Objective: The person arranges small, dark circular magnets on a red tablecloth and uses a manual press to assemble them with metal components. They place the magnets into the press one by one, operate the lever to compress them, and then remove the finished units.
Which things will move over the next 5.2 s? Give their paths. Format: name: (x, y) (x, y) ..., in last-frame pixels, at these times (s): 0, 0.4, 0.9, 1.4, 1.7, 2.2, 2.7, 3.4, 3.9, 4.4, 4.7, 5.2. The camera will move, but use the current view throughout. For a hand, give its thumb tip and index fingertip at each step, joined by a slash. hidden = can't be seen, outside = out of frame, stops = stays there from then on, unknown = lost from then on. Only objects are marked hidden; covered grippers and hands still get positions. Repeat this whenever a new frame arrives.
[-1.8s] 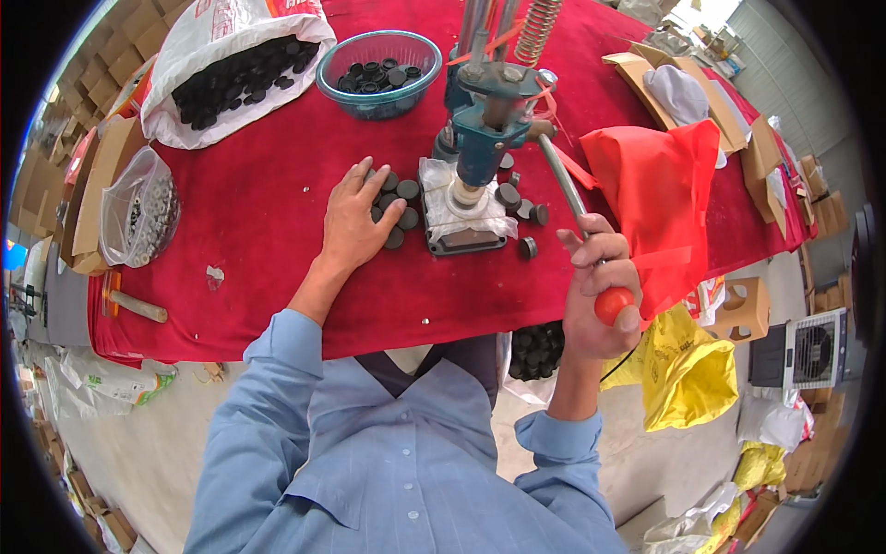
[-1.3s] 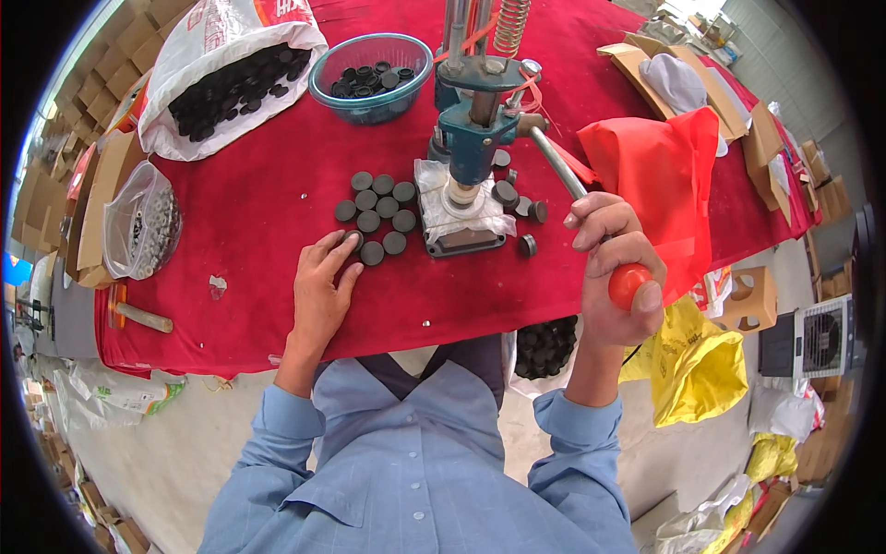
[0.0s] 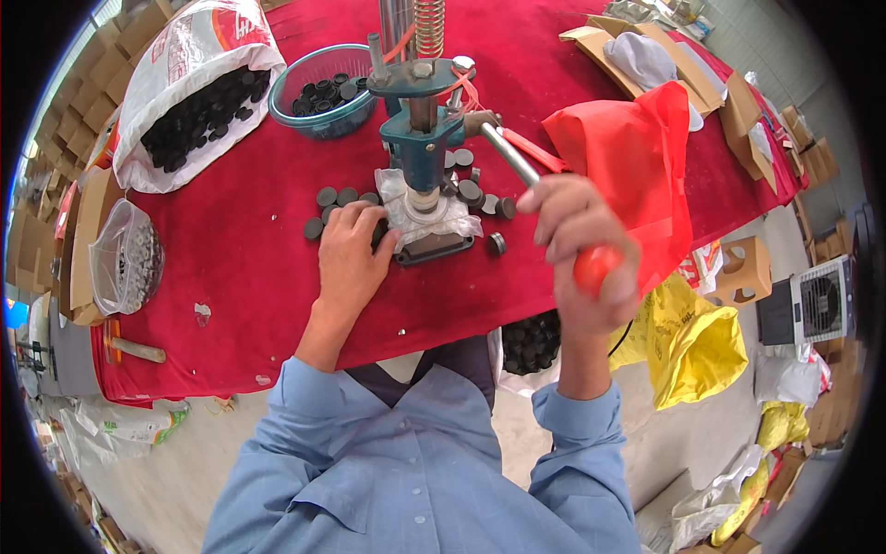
metal press lever with red knob: (597, 269) (592, 276) (615, 104) (579, 297) (585, 281) (614, 114) (577, 299) (613, 105) (575, 299) (605, 238) (609, 107) (576, 296)
dark round magnet: (379, 231) (381, 241) (410, 208) hidden hidden hidden hidden hidden hidden hidden hidden hidden
dark round magnet: (370, 199) (370, 199) (370, 199) (374, 200) (370, 203) (405, 207) hidden hidden hidden hidden hidden hidden
dark round magnet: (346, 218) (346, 218) (346, 218) (346, 218) (346, 218) (346, 218) (352, 221) (405, 209) hidden hidden hidden hidden
dark round magnet: (340, 271) (340, 271) (340, 271) (340, 271) (340, 271) (340, 271) (340, 271) (353, 261) (360, 255) (362, 262) (414, 210) hidden
left hand: (393, 234)/(382, 212) (385, 248)/(377, 226) (430, 214)/(401, 174) (373, 213)/(373, 191) (373, 208)/(371, 187) (428, 213)/(402, 176) (366, 224)/(356, 204) (426, 213)/(402, 166) (368, 260)/(355, 236) (375, 272)/(363, 241) (425, 217)/(398, 179) (387, 246)/(379, 218)
right hand: (625, 275)/(549, 252) (621, 280)/(549, 258) (647, 58)/(557, 98) (611, 307)/(541, 274) (614, 283)/(543, 262) (649, 73)/(559, 112) (611, 314)/(540, 281) (643, 65)/(553, 106) (610, 306)/(538, 274) (636, 227)/(558, 222) (635, 65)/(552, 110) (612, 314)/(538, 272)

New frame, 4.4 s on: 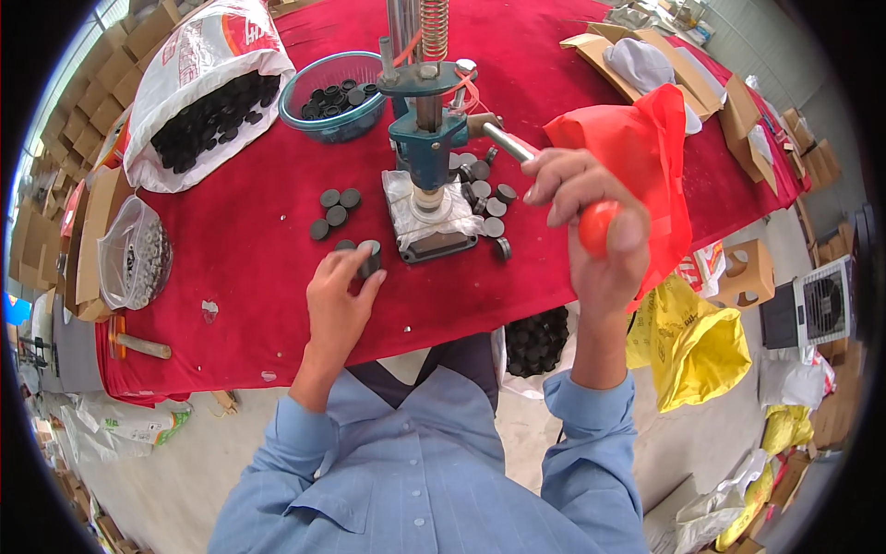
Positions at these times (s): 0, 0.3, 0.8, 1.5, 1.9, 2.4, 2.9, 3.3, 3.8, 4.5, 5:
metal press lever with red knob: (599, 229) (599, 105) (575, 288) (587, 243) (605, 153) (582, 270) (597, 93) (573, 286) (591, 232) (606, 126) (606, 126)
dark round magnet: (368, 255) (415, 207) hidden hidden hidden hidden hidden hidden hidden hidden hidden
dark round magnet: hidden hidden (384, 238) (391, 215) (414, 205) hidden hidden hidden hidden hidden hidden
dark round magnet: (345, 248) (345, 248) (345, 248) (345, 248) (345, 248) (346, 262) (422, 208) hidden hidden hidden hidden
dark round magnet: (350, 198) (350, 198) (350, 198) (350, 198) (350, 198) (350, 198) (350, 198) (356, 205) (362, 213) (415, 213) (418, 202)
left hand: (380, 273)/(369, 242) (429, 219)/(402, 182) (392, 248)/(384, 220) (402, 227)/(384, 196) (435, 212)/(407, 170) (355, 265)/(348, 241) (431, 214)/(410, 175) (400, 205)/(384, 181) (371, 222)/(364, 195) (425, 229)/(401, 180) (436, 213)/(408, 167)
right hand: (628, 215)/(555, 216) (622, 64)/(547, 110) (609, 303)/(538, 267) (613, 233)/(547, 223) (629, 125)/(560, 160) (602, 268)/(543, 256) (618, 50)/(545, 105) (603, 280)/(537, 263) (614, 221)/(547, 219) (634, 86)/(555, 134) (637, 88)/(553, 131)

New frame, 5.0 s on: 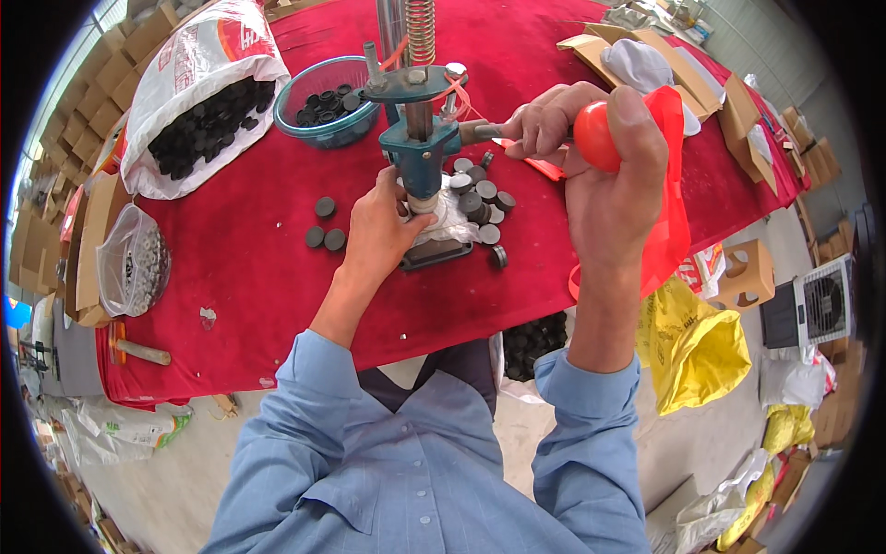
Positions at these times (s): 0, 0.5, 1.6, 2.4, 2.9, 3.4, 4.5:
metal press lever with red knob: (598, 136) (567, 295) (598, 232) (574, 283) (599, 166) (580, 268) (596, 193)
dark round magnet: (335, 240) (335, 242) (398, 211) hidden hidden hidden hidden
dark round magnet: (314, 237) (314, 237) (314, 237) (362, 231) (408, 212) hidden hidden
dark round magnet: (324, 206) (324, 206) (324, 206) (324, 206) (324, 206) (325, 207) (407, 213)
left hand: (431, 220)/(403, 175) (342, 256)/(340, 229) (426, 224)/(405, 189) (372, 238)/(352, 207) (433, 220)/(409, 184) (327, 218)/(323, 200) (433, 219)/(405, 183)
right hand: (629, 96)/(544, 141) (596, 310)/(530, 280) (628, 223)/(547, 228) (601, 285)/(535, 265) (632, 142)/(548, 172) (598, 276)/(536, 262) (631, 172)/(545, 193)

